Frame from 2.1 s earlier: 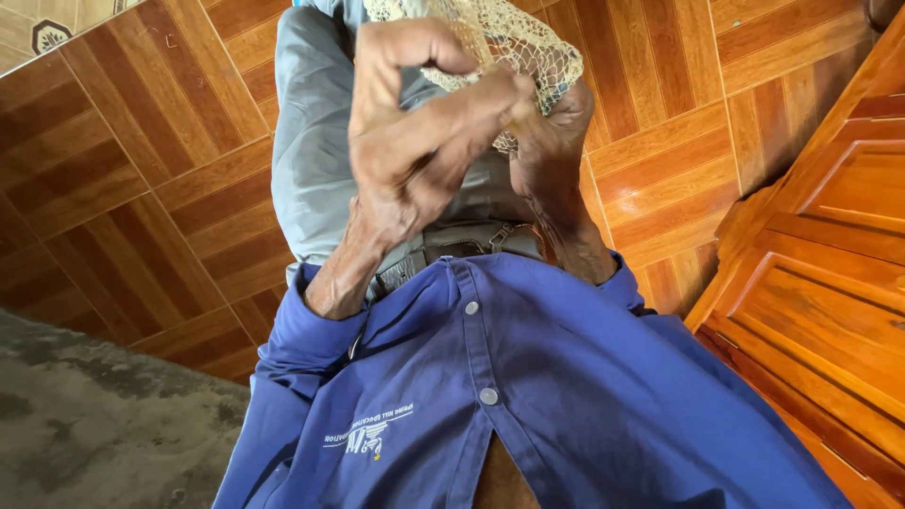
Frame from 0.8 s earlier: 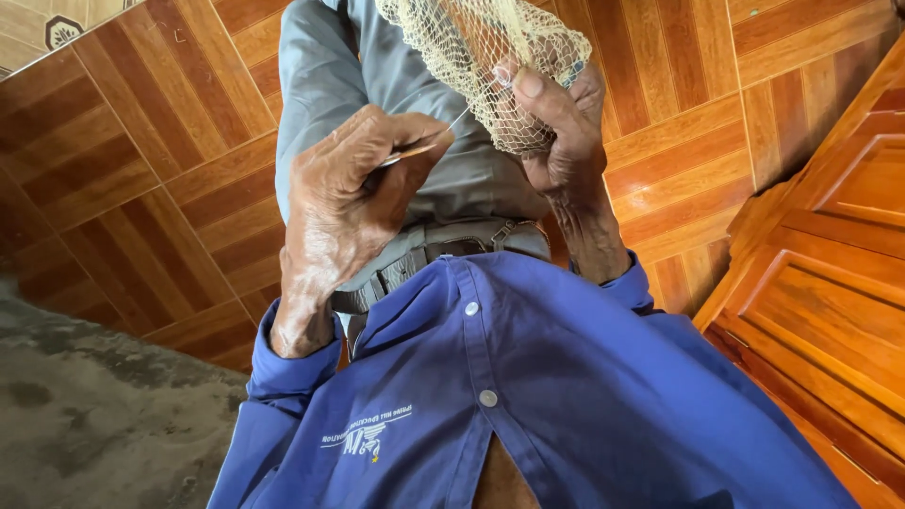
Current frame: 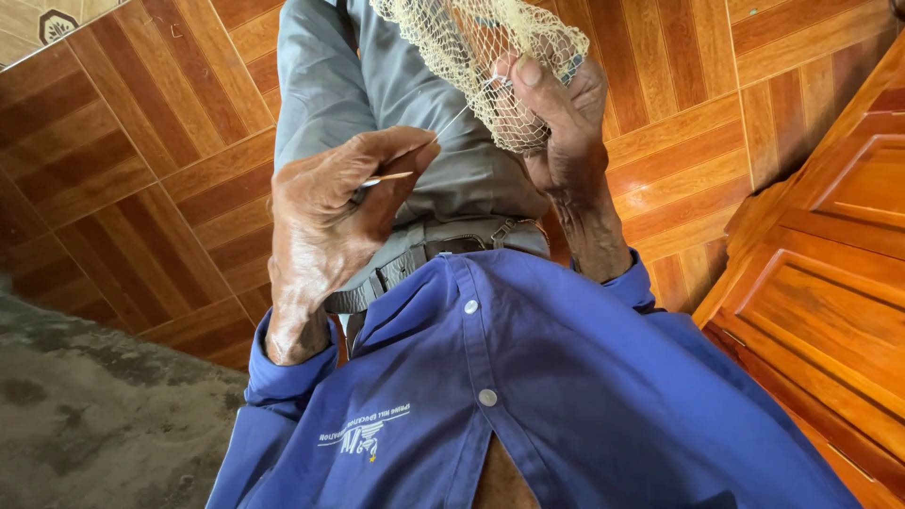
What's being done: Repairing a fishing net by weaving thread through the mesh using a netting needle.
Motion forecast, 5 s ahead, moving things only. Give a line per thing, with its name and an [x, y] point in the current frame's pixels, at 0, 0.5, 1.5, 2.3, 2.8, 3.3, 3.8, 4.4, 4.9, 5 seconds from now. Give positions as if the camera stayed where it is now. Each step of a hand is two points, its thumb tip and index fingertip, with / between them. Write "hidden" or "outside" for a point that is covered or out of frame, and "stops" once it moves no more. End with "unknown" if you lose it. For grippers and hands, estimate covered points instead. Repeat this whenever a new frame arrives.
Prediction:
cream mesh fishing net: [488, 54] [491, 54] [471, 53] [474, 57] [477, 54] [456, 45] [467, 55] [468, 49] [473, 56] [464, 50]
wooden netting needle with white thread: [366, 182] [321, 181] [449, 199] [319, 129] [327, 134] [292, 141] [317, 119] [321, 163] [455, 212] [456, 214]
left hand: [429, 166]/[427, 146] [381, 135]/[387, 133] [402, 152]/[394, 156] [384, 97]/[380, 104] [366, 120]/[369, 94] [340, 123]/[375, 114] [369, 92]/[380, 103] [380, 135]/[384, 133] [511, 206]/[519, 188] [503, 203]/[500, 188]
right hand: [518, 72]/[504, 70] [524, 82]/[515, 82] [482, 68]/[473, 51] [510, 90]/[550, 84] [494, 127]/[493, 96] [482, 72]/[493, 85] [511, 81]/[487, 101] [492, 94]/[549, 93] [497, 93]/[540, 120] [491, 83]/[519, 111]

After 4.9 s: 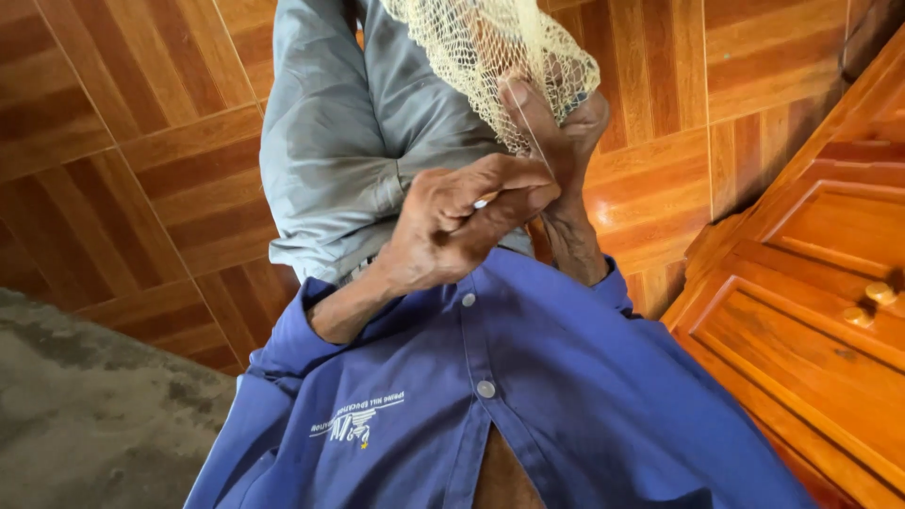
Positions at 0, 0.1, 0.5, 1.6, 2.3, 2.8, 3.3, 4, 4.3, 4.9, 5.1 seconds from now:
cream mesh fishing net: [498, 57] [491, 49] [496, 46] [505, 59] [511, 57] [502, 49] [513, 56] [513, 58] [515, 58] [526, 60] [531, 60]
wooden netting needle with white thread: [481, 204] [483, 206] [507, 208] [387, 96] [281, 88] [314, 75] [441, 91] [466, 64] [472, 65] [481, 78] [487, 78]
left hand: [537, 204]/[547, 187] [528, 200]/[533, 184] [540, 203]/[555, 178] [379, 92]/[474, 53] [193, 72]/[217, 6] [233, 57]/outside [448, 102]/[454, 54] [463, 72]/[473, 44] [470, 70]/[481, 49] [492, 81]/[504, 61] [511, 81]/[517, 51]
right hand: [516, 96]/[554, 128] [514, 85]/[537, 116] [569, 103]/[533, 86] [623, 65]/[522, 39] [589, 91]/[611, 34] [650, 87]/[551, 31] [638, 71]/[537, 40] [678, 65]/[588, 109] [680, 58]/[601, 124] [683, 49]/[554, 76] [674, 40]/[514, 26]

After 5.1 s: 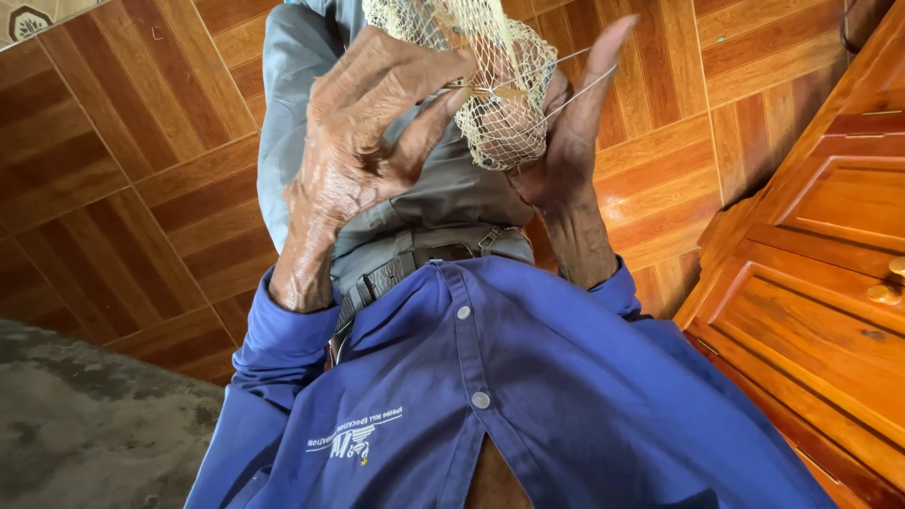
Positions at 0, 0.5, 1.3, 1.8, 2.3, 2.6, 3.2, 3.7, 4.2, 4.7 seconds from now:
cream mesh fishing net: [488, 68] [489, 48] [472, 75] [477, 77] [478, 79] [467, 81] [370, 109] [278, 101] [260, 83] [231, 98]
wooden netting needle with white thread: [441, 91] [454, 89] [399, 136] [369, 162] [333, 181] [364, 221] [342, 194] [334, 174] [259, 162] [270, 169]
left hand: [466, 91]/[466, 62] [515, 89]/[470, 84] [374, 119]/[390, 100] [407, 153]/[416, 144] [399, 155]/[401, 146] [399, 188]/[421, 174] [378, 184]/[400, 184] [325, 112]/[335, 106] [238, 103]/[249, 106] [247, 112]/[256, 112]
right hand: [625, 35]/[468, 36] [518, 134]/[610, 35] [496, 156]/[512, 92] [499, 126]/[514, 121] [468, 157]/[488, 97] [486, 126]/[482, 77] [445, 122]/[440, 103] [444, 106]/[415, 76] [471, 98]/[466, 68] [440, 86]/[404, 77]

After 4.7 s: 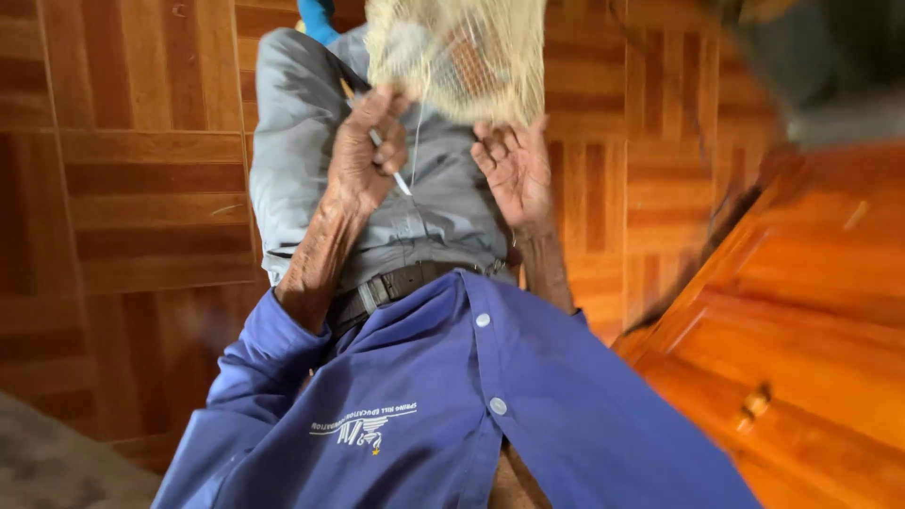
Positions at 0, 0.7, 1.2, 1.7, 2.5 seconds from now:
cream mesh fishing net: [460, 57] [433, 13] outside stops
wooden netting needle with white thread: [379, 144] [201, 74] [370, 119] [481, 148] [491, 207]
small yellow-handled scissors: hidden [520, 119] [547, 154] [574, 188] [533, 157]
left hand: [385, 91]/[387, 95] [164, 38]/[232, 27] [463, 114]/[474, 112] [482, 110]/[507, 136] [526, 181]/[525, 152]
right hand: [540, 121]/[505, 109] [520, 145]/[522, 124] [533, 228]/[543, 210] [574, 195]/[574, 190] [539, 130]/[540, 133]

